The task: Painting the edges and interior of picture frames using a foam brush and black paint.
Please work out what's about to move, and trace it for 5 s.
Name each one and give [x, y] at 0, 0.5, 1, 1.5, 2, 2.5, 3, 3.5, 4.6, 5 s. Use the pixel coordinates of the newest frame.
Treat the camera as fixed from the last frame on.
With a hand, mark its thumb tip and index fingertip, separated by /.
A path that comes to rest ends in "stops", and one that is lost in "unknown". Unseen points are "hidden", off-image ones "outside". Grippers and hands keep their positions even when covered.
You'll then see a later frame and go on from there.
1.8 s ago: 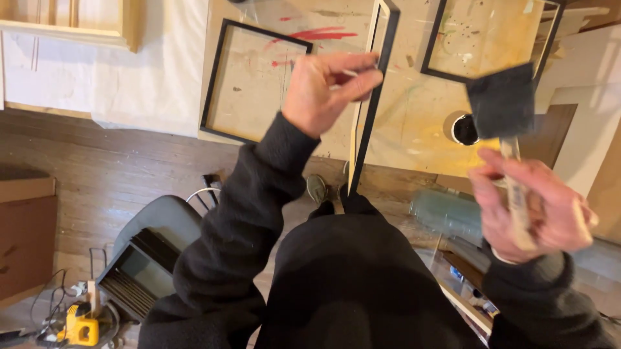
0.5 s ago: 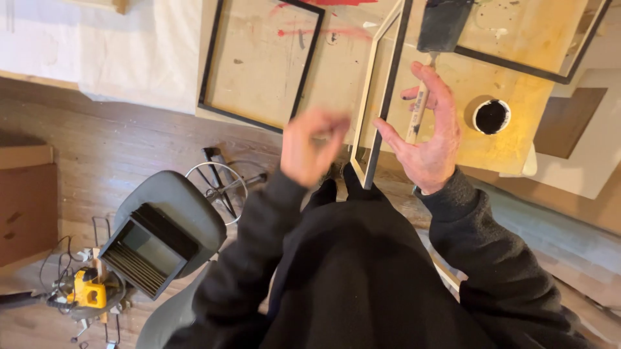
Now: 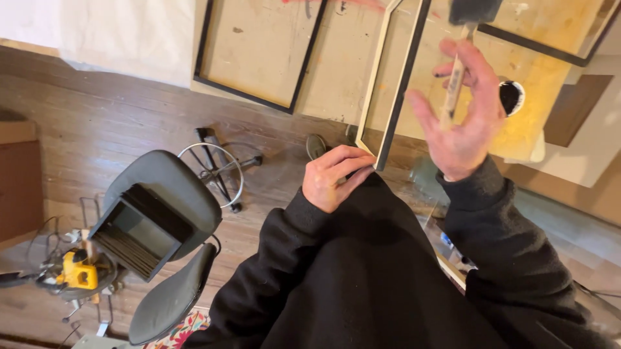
black foam brush with wooden handle: [466, 39] [423, 137] [407, 203] [415, 202] [416, 183] [404, 222] [434, 120] [453, 78] [500, 37] [466, 25]
wooden picture frame with black outer edge: [396, 78] [392, 84] [387, 86] [388, 92] [390, 92] [390, 87] [390, 80] [394, 72] stops
right hand: [411, 92]/[459, 53] [413, 158]/[424, 143] [408, 220]/[411, 205] [414, 218]/[418, 204] [417, 211]/[415, 194] [416, 236]/[411, 217] [440, 110]/[440, 106] [461, 70]/[462, 74] [507, 26]/[511, 24] [469, 16]/[475, 20]

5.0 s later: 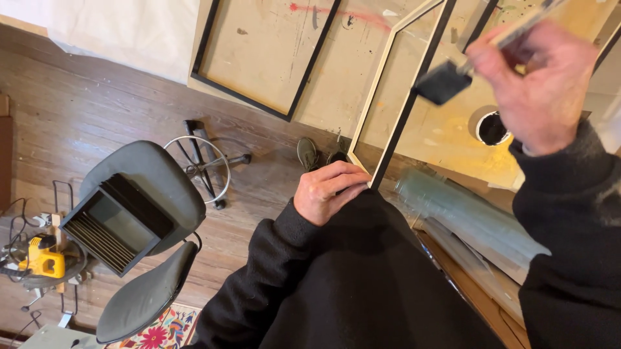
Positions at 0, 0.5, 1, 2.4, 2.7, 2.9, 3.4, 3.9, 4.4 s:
black foam brush with wooden handle: [477, 58] [494, 23] outside hidden outside outside [428, 155] [393, 255] [449, 245]
wooden picture frame with black outer edge: [402, 89] [404, 83] [405, 79] [406, 79] [407, 80] [404, 80] [400, 93] [399, 101] [399, 108]
right hand: [482, 50]/[486, 54] [513, 15]/[510, 22] outside/[524, 5] unknown

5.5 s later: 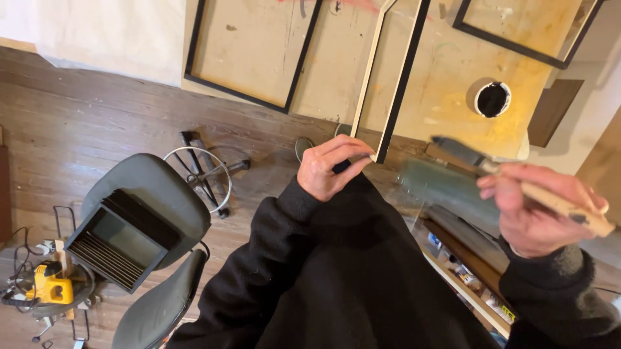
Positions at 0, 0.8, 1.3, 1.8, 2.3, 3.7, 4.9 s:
black foam brush with wooden handle: [505, 174] [518, 88] [572, 4] [580, 41] outside [552, 106] [531, 117]
wooden picture frame with black outer edge: [392, 72] [458, 17] [465, 16] [466, 3] outside [443, 29] [429, 57]
left hand: [369, 159]/[368, 150] [449, 56]/[454, 34] [459, 25]/outside [466, 11]/outside outside [404, 131]/[418, 118] [391, 154]/[407, 140]
right hand: [499, 202]/[506, 177] [420, 121]/[507, 91] [460, 61]/[574, 13] [467, 77]/[576, 42] [452, 54]/[562, 4] [560, 100]/[555, 101] [542, 111]/[533, 114]

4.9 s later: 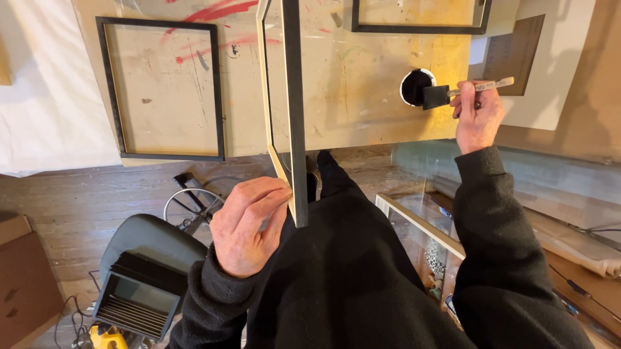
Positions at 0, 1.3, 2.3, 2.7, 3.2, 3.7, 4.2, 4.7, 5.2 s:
black foam brush with wooden handle: [460, 91] [363, 197] [347, 166] [347, 71] outside outside outside [353, 201] [406, 322]
wooden picture frame with black outer edge: [287, 102] [279, 105] [275, 111] [271, 116] [278, 126] [285, 136] [277, 137] [258, 116] [250, 81]
left hand: [287, 198]/[285, 190] [284, 215]/[281, 209] [279, 223]/[274, 217] [277, 232]/[273, 230] [276, 245]/[272, 242] [280, 250]/[275, 247] [277, 251]/[272, 250] [272, 239]/[265, 237] [270, 200]/[259, 189]
right hand: [467, 84]/[463, 87] [347, 213]/[341, 195] [331, 193]/[327, 179] [337, 89]/[336, 61] outside outside outside [333, 223]/[324, 203] [394, 344]/[399, 336]

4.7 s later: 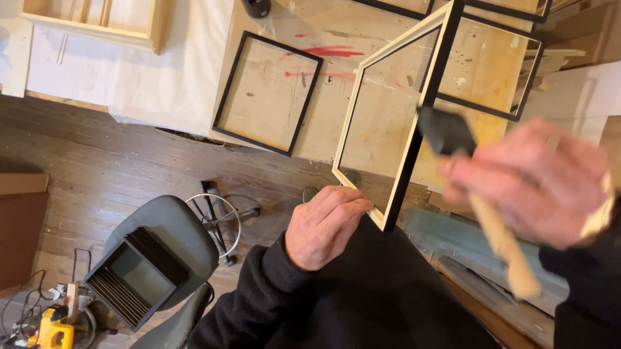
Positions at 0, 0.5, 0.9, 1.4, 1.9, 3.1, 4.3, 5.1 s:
black foam brush with wooden handle: [466, 173] [485, 272] [512, 149] [459, 121] [471, 111] [490, 149] [497, 176] [475, 115]
wooden picture frame with black outer edge: [394, 114] [410, 88] [396, 76] [389, 85] [391, 76] [389, 120] [387, 125] [387, 130]
left hand: [360, 212]/[367, 201] [377, 176]/[383, 160] [402, 93]/[404, 67] [399, 75]/[393, 46] [396, 111]/[391, 84] [383, 149]/[383, 121] [380, 147]/[381, 118] [383, 159]/[388, 132]
right hand: [437, 193]/[449, 167] [466, 296]/[482, 276] [449, 168]/[507, 151] [394, 154]/[450, 122] [402, 142]/[464, 113] [487, 147]/[487, 146] [497, 172]/[494, 172] [468, 114]/[462, 115]

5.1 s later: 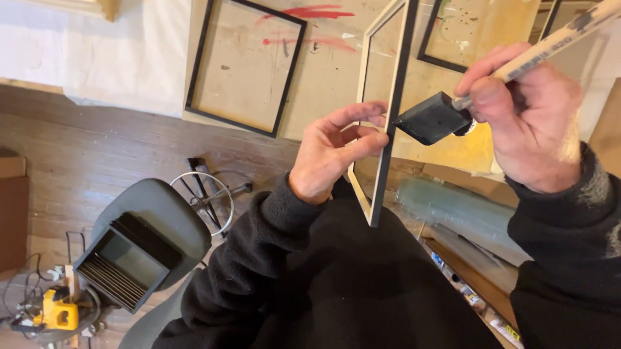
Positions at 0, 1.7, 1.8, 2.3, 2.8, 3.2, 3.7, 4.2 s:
black foam brush with wooden handle: [485, 87] outside outside outside [447, 91] [424, 173] [411, 222] [401, 262]
wooden picture frame with black outer edge: [383, 107] [387, 104] [385, 100] [377, 100] [377, 97] [368, 100] [366, 105] [357, 102]
left hand: [379, 140]/[384, 109] [378, 157]/[384, 122] [375, 157]/[382, 122] [369, 155]/[374, 118] [376, 138]/[381, 100] [351, 115]/[373, 94] [348, 112]/[369, 89] [346, 109]/[360, 80]
right hand: [479, 87]/[469, 87] outside outside outside [423, 110]/[435, 82] [409, 196]/[410, 171] [405, 245]/[396, 218] [398, 284]/[385, 255]

